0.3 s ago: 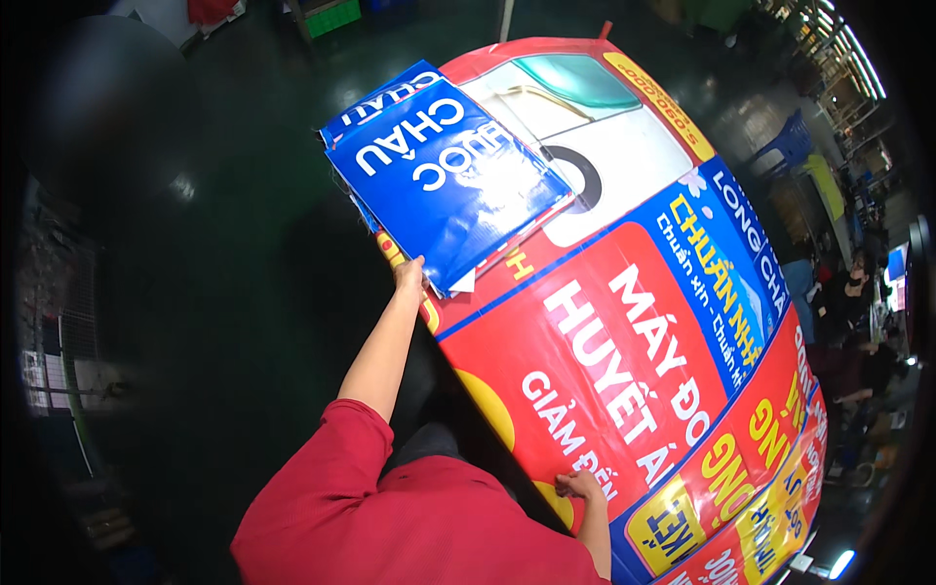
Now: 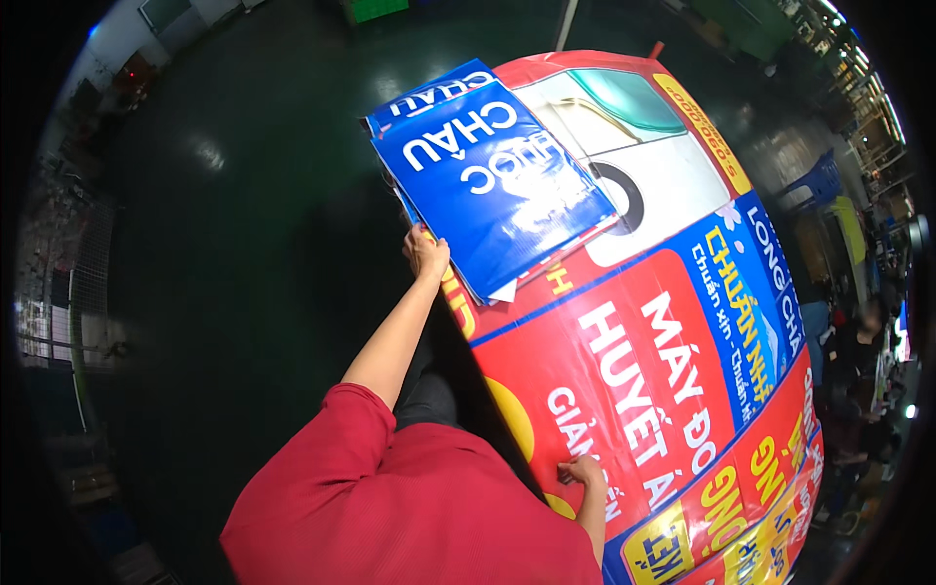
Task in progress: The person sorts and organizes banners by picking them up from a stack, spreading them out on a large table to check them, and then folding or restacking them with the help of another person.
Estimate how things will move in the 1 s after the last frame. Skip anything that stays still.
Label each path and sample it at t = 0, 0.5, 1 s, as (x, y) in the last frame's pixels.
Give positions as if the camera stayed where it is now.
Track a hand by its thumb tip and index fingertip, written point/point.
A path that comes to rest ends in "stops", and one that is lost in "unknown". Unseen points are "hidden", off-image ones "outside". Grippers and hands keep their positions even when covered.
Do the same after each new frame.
folded blue banner with white lettering: (494, 187) (483, 177) (456, 121)
left hand: (435, 240)/(415, 227) (427, 145)/(413, 124) (410, 93)/(407, 93)
right hand: (560, 462)/(560, 475) (518, 266)/(523, 270) (532, 97)/(538, 99)

